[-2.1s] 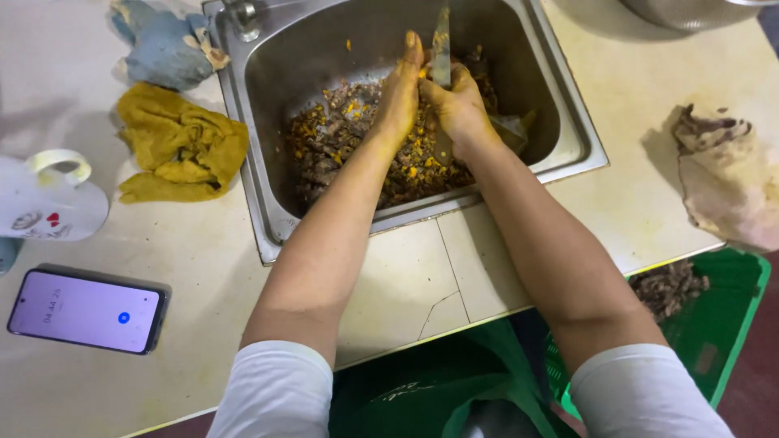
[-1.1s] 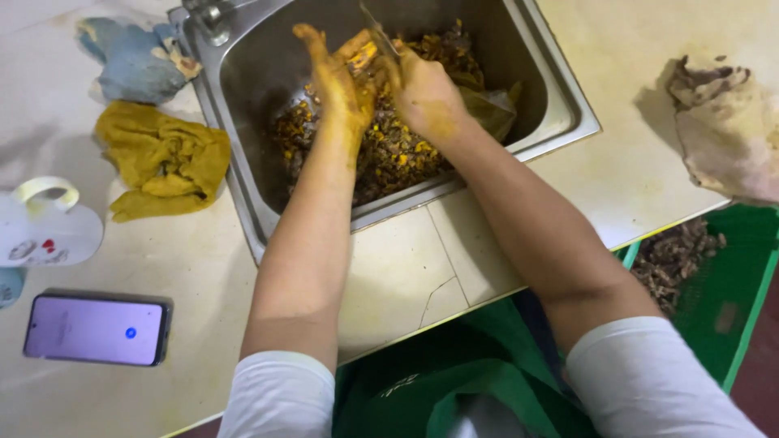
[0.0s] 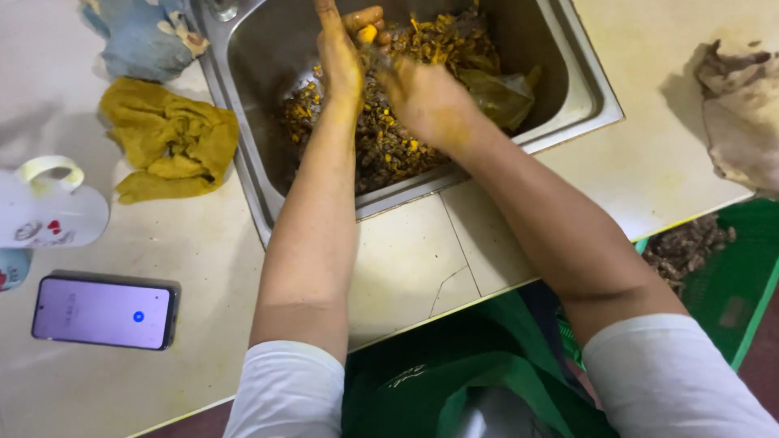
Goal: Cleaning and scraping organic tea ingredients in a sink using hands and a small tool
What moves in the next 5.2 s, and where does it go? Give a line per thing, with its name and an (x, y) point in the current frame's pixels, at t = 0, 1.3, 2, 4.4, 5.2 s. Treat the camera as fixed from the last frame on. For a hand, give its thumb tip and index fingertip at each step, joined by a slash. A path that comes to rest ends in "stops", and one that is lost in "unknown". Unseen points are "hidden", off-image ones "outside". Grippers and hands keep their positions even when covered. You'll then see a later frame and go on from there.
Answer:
small knife: (382, 63) (355, 62) (371, 40) (418, 67) hidden
orange turmeric root piece: (368, 34) (354, 25) (379, 23) hidden (364, 55)
left hand: outside/(381, 11) (284, 7)/outside (300, 2)/outside (342, 13)/(379, 14) (305, 14)/(340, 39)
right hand: (382, 74)/(398, 98) (367, 83)/(377, 106) (375, 55)/(393, 84) (382, 41)/(394, 29) unknown

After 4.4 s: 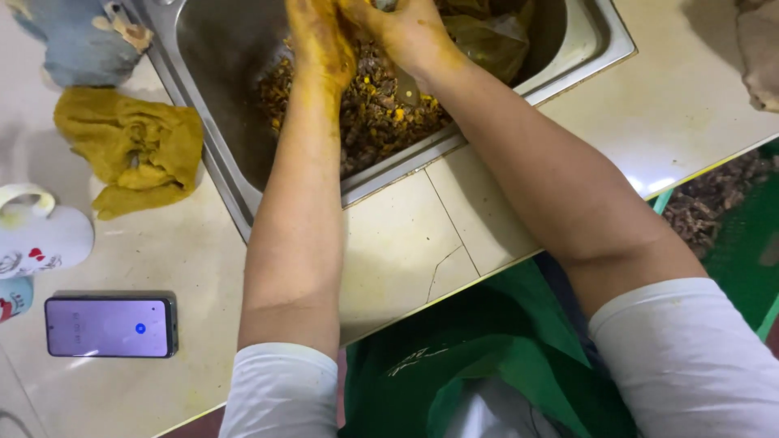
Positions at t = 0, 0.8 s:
left hand: outside outside/(301, 4)

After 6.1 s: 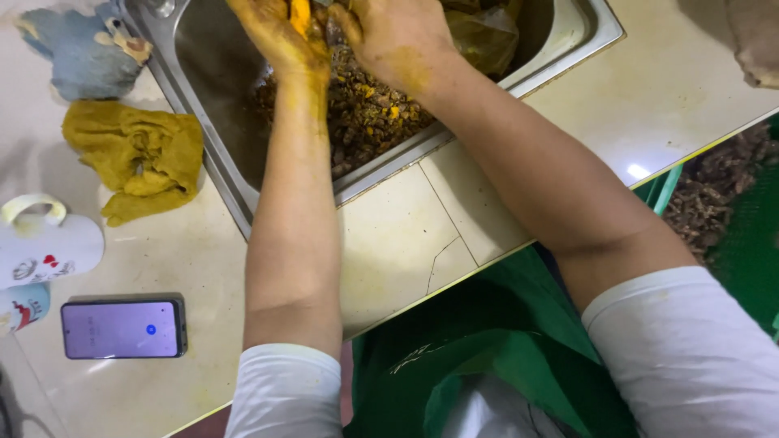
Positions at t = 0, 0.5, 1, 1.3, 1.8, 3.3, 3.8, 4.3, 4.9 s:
small knife: (326, 10) (333, 10) hidden hidden hidden hidden outside stops
orange turmeric root piece: hidden (304, 18) (316, 12) (316, 7) (314, 14) (349, 0) (307, 1) (308, 4) (306, 9)
right hand: (334, 15)/(360, 24) (339, 19)/(356, 18) outside (344, 2)/outside outside/(384, 6) unknown

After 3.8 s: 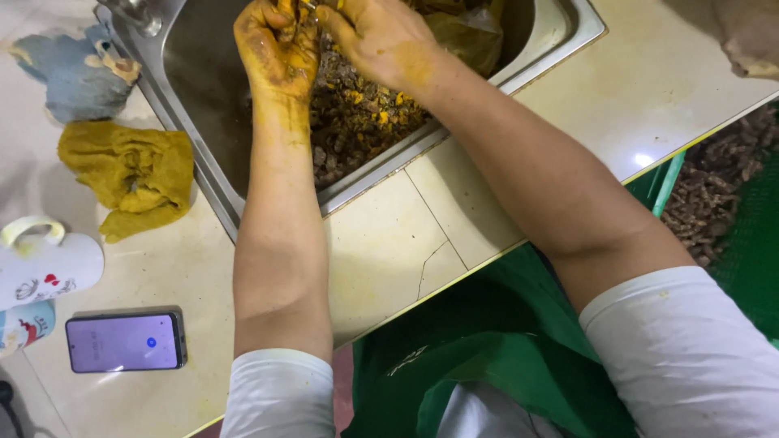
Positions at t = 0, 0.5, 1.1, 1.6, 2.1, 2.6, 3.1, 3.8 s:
small knife: (315, 7) (316, 8) (317, 9) hidden hidden hidden (384, 39) hidden
orange turmeric root piece: (287, 12) (289, 15) (288, 20) (314, 14) (302, 16) (292, 19) (319, 19) (297, 22)
left hand: (285, 20)/(271, 19) (285, 13)/(276, 18) outside outside outside/(285, 6) outside outside outside/(295, 2)
right hand: (319, 15)/(346, 35) outside/(338, 1) (324, 14)/(328, 11) outside/(351, 21) (329, 2)/(349, 27) (322, 10)/(344, 22) outside/(370, 22) unknown

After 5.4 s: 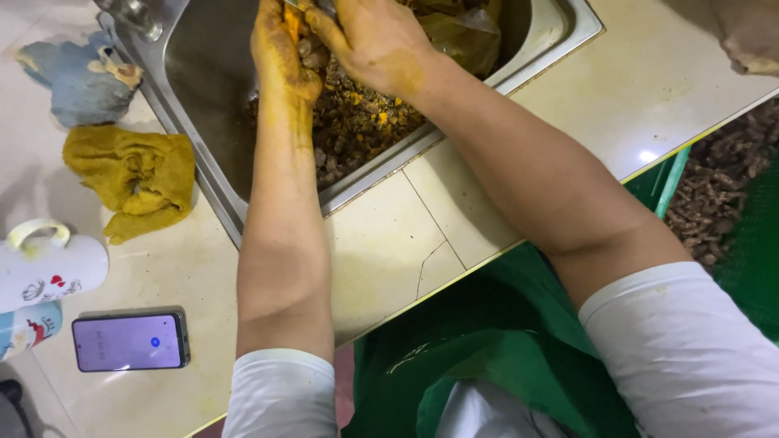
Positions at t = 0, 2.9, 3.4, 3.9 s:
small knife: (309, 7) (316, 49) (361, 36) hidden
right hand: (313, 14)/(334, 13) (322, 52)/(340, 49) (324, 24)/(329, 27) (350, 57)/(343, 63)

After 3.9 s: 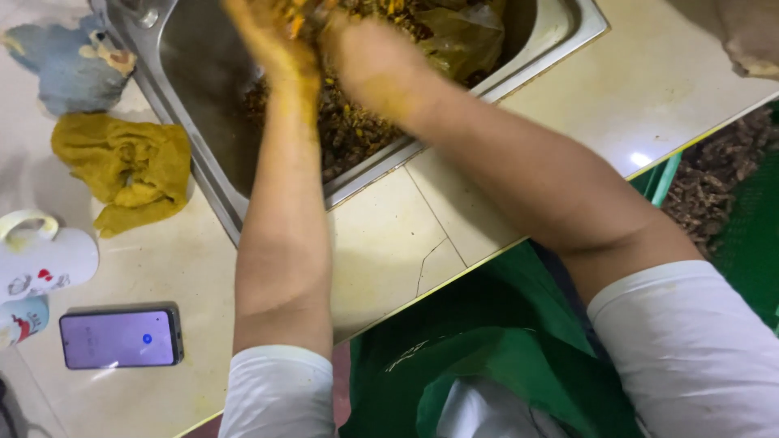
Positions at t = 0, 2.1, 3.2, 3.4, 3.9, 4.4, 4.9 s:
small knife: hidden (338, 27) hidden hidden (394, 26) (391, 22) (389, 20)
left hand: outside outside outside outside (375, 109)/(359, 100) (327, 77)/(324, 64) (326, 163)/(316, 143)
right hand: (353, 51)/(346, 56) (344, 60)/(365, 50) (380, 65)/(384, 57) (394, 61)/(401, 65) (390, 54)/(414, 42) (383, 47)/(405, 46) (381, 48)/(395, 41)

